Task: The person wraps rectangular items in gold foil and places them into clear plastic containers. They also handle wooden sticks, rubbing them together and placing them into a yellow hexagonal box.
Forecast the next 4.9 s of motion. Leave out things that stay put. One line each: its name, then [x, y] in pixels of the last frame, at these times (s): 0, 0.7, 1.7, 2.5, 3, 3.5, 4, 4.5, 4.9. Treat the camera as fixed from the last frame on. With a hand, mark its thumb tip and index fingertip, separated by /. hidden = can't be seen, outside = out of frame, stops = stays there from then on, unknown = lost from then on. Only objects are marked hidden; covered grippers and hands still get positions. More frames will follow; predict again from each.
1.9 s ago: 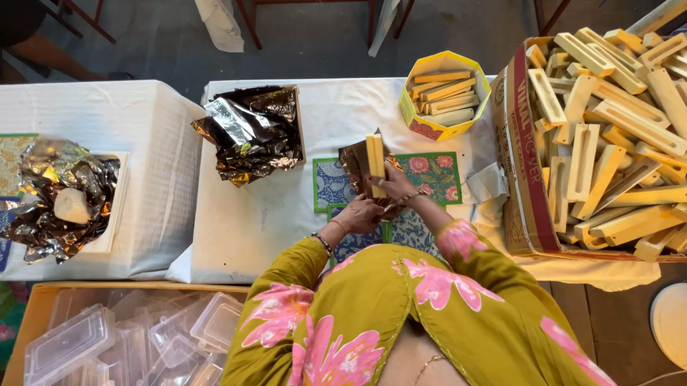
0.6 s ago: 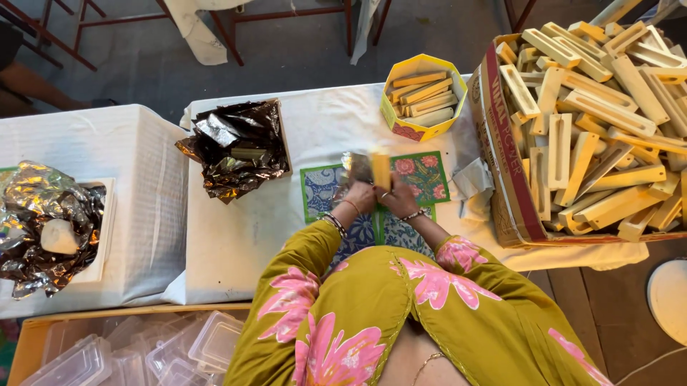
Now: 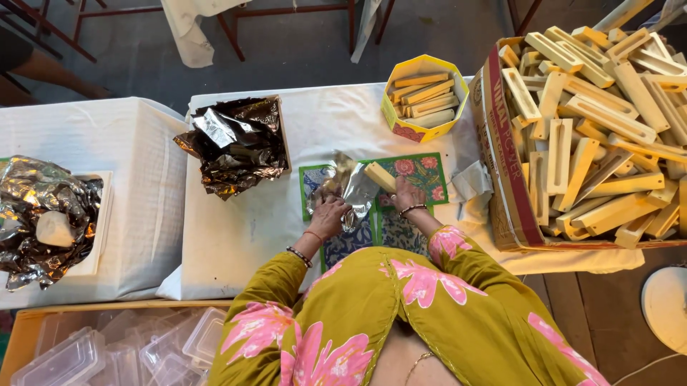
slotted wooden block: [381, 178] [366, 188] [377, 175] [376, 162] [371, 190] [370, 203] stops
gold foil sheet: [346, 189] [334, 184] [365, 195] [373, 200] [370, 187] [374, 186] [369, 188] [365, 181] [366, 181]
left hand: [346, 222]/[350, 206] [344, 220]/[350, 202] [357, 224]/[357, 198] [363, 218]/[367, 191] [357, 216]/[355, 204] [364, 213]/[361, 194] [360, 216]/[362, 199] [364, 228]/[363, 218] [365, 222]/[365, 214]
right hand: [391, 194]/[401, 180] [385, 199]/[383, 188] [396, 184]/[395, 177] [392, 178]/[395, 164] [389, 201]/[389, 190] [380, 212]/[377, 192] [377, 214]/[373, 196] stops

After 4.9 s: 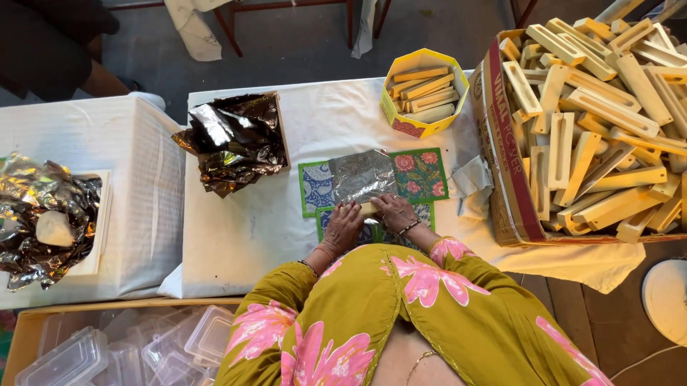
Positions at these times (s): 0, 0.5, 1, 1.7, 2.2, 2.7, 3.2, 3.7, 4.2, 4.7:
left hand: [362, 223]/[362, 215] [355, 207]/[355, 203] [354, 195]/[349, 195] [350, 191]/[349, 191] [357, 211]/[356, 194] [356, 210]/[358, 193] [352, 199]/[354, 190] stops
right hand: [373, 216]/[371, 198] [375, 213]/[375, 197] [378, 192]/[377, 191] [372, 191]/[376, 188] [379, 187]/[383, 183] [377, 204]/[374, 192] [379, 194]/[371, 188] [379, 202]/[374, 186] [381, 195]/[370, 190] [376, 195]/[375, 187]

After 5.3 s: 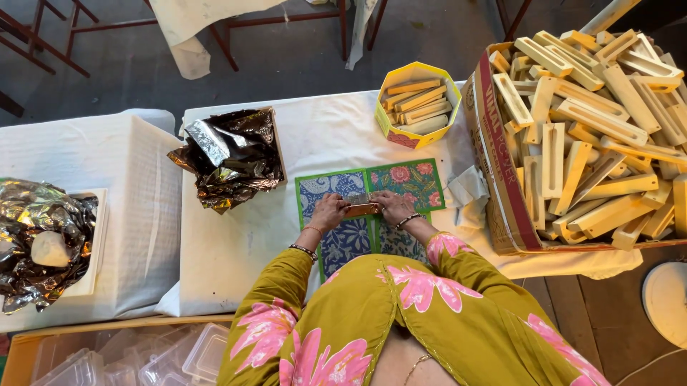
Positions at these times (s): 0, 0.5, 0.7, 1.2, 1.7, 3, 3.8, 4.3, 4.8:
gold foil sheet: [360, 205] [362, 204] [361, 205] [359, 207] [358, 207] [357, 144] [337, 197] [366, 204] [366, 207]
clear plastic container: [163, 359] [163, 359] [163, 359] [163, 359] [163, 359] [163, 359] [163, 359] [164, 374] [159, 380]
left hand: [349, 206]/[350, 204] [352, 209]/[351, 203] [345, 213]/[351, 200] [346, 205]/[348, 201] [344, 217]/[348, 198] [347, 139]/[352, 132] [328, 193]/[313, 194] [173, 315]/[158, 330] [216, 349]/[197, 342]
right hand: [379, 204]/[371, 200] [372, 210]/[373, 197] [378, 210]/[372, 198] [377, 203]/[369, 199] [370, 204]/[369, 196] [377, 149]/[360, 158] [353, 212]/[350, 190] [383, 221]/[379, 201] [381, 221]/[379, 201]

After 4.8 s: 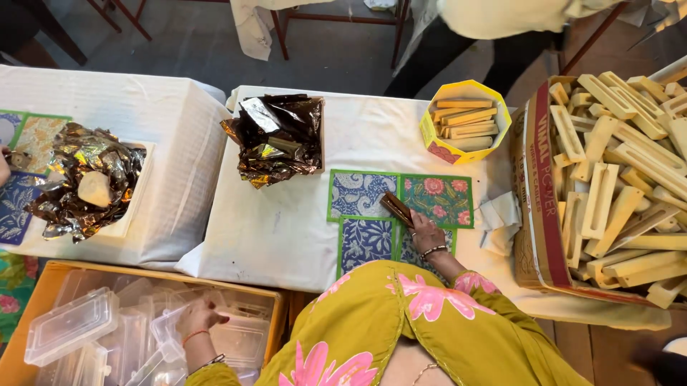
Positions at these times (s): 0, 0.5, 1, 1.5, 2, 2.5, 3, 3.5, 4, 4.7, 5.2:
gold foil sheet: [398, 211] [401, 211] [437, 201] [448, 199] [450, 200] [450, 194] [430, 194] [450, 171] [454, 162] [404, 183] [396, 184]
clear plastic container: [177, 331] [197, 315] [384, 182] [383, 179] [384, 164] [394, 176] [404, 187] [407, 184] [412, 180] [412, 185] [411, 186]
left hand: [229, 316]/[213, 306] [186, 310]/[177, 294] [357, 173]/[356, 167] [377, 208]/[382, 176] [367, 169]/[363, 168] [386, 192]/[382, 200] [403, 209]/[408, 212] [384, 184]/[385, 184] [391, 157]/[384, 154] [388, 159]/[388, 159] [382, 167]/[383, 164]
right hand: [411, 228]/[413, 208] [411, 230]/[413, 209] [431, 216]/[437, 201] [438, 218]/[446, 203] [438, 217]/[446, 205] [438, 208]/[440, 200] [419, 204]/[418, 198] [436, 181]/[436, 175] [440, 181]/[439, 169] [412, 195]/[401, 179] [406, 195]/[400, 184]

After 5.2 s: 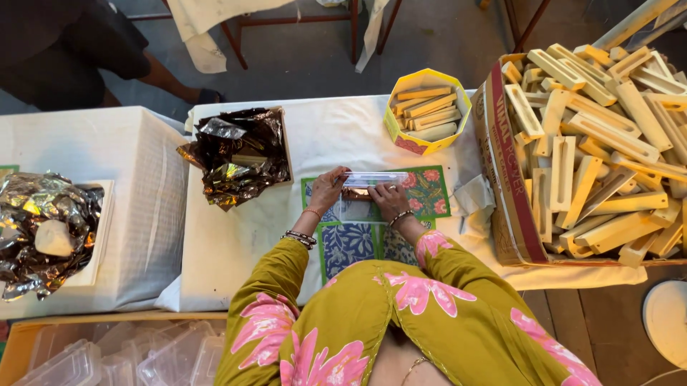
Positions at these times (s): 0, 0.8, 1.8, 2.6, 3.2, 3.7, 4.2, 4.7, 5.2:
gold foil sheet: [359, 194] [369, 204] [323, 144] stops
clear plastic container: [372, 195] [369, 202] [324, 149] stops
slotted wooden stick: hidden hidden hidden [559, 101] [436, 147] [357, 187] [365, 198] [361, 224] [361, 224]
slotted wooden stick: hidden hidden hidden hidden hidden hidden [476, 132] [394, 201] [401, 200]
small grey-white wiping cloth: [473, 193] [473, 193] [473, 193] [473, 193] [473, 193] [473, 193] [473, 193] [473, 193] [456, 204]
left hand: [348, 174]/[349, 171] [359, 235]/[343, 198] [339, 244]/[326, 212] [332, 226]/[322, 205] [363, 167]/[373, 163] [332, 176]/[341, 176] [354, 179]/[357, 181] [361, 208]/[369, 185] [387, 194]/[402, 172]
right hand: [378, 197]/[370, 187] [397, 202]/[399, 201] [357, 152]/[363, 138] [514, 128]/[533, 122] [438, 165]/[431, 164] [575, 129]/[600, 101] [463, 145]/[472, 138] [446, 188]/[446, 174] [459, 207]/[453, 196]

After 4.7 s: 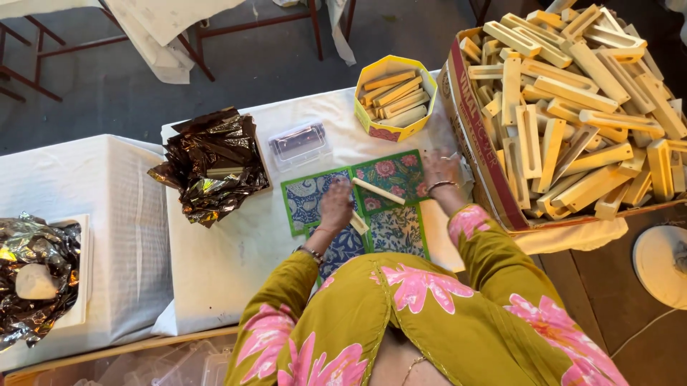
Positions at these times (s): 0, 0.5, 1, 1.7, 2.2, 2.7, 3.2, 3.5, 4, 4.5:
slotted wooden stick: [354, 219] [354, 219] [354, 219] [354, 219] [354, 219] [354, 219] [354, 219] [354, 219] [350, 218] [370, 207]
slotted wooden stick: [378, 191] [384, 189] [372, 180] [360, 180] [382, 175] [376, 190] [377, 190] [381, 199] [369, 194] [369, 194]
small grey-white wiping cloth: [451, 172] [438, 185] [424, 182] [375, 158] [396, 136] [381, 149] [386, 162] [416, 171] [399, 188] [371, 175]
left hand: [346, 202]/[351, 179] [370, 185]/[382, 161] [375, 192]/[371, 188] [358, 168]/[369, 190] [378, 176]/[383, 179] [371, 168]/[382, 179] [378, 186]/[376, 201] [374, 207]/[369, 211] [329, 224]/[330, 212] [361, 197]/[371, 203]
right hand: [427, 171]/[425, 158] [442, 188]/[435, 179] [422, 186]/[426, 176] [367, 165]/[365, 151] [394, 143]/[398, 128] [375, 154]/[372, 145] [376, 170]/[375, 169] [421, 164]/[422, 169] [405, 179]/[404, 182] [365, 176]/[365, 176]

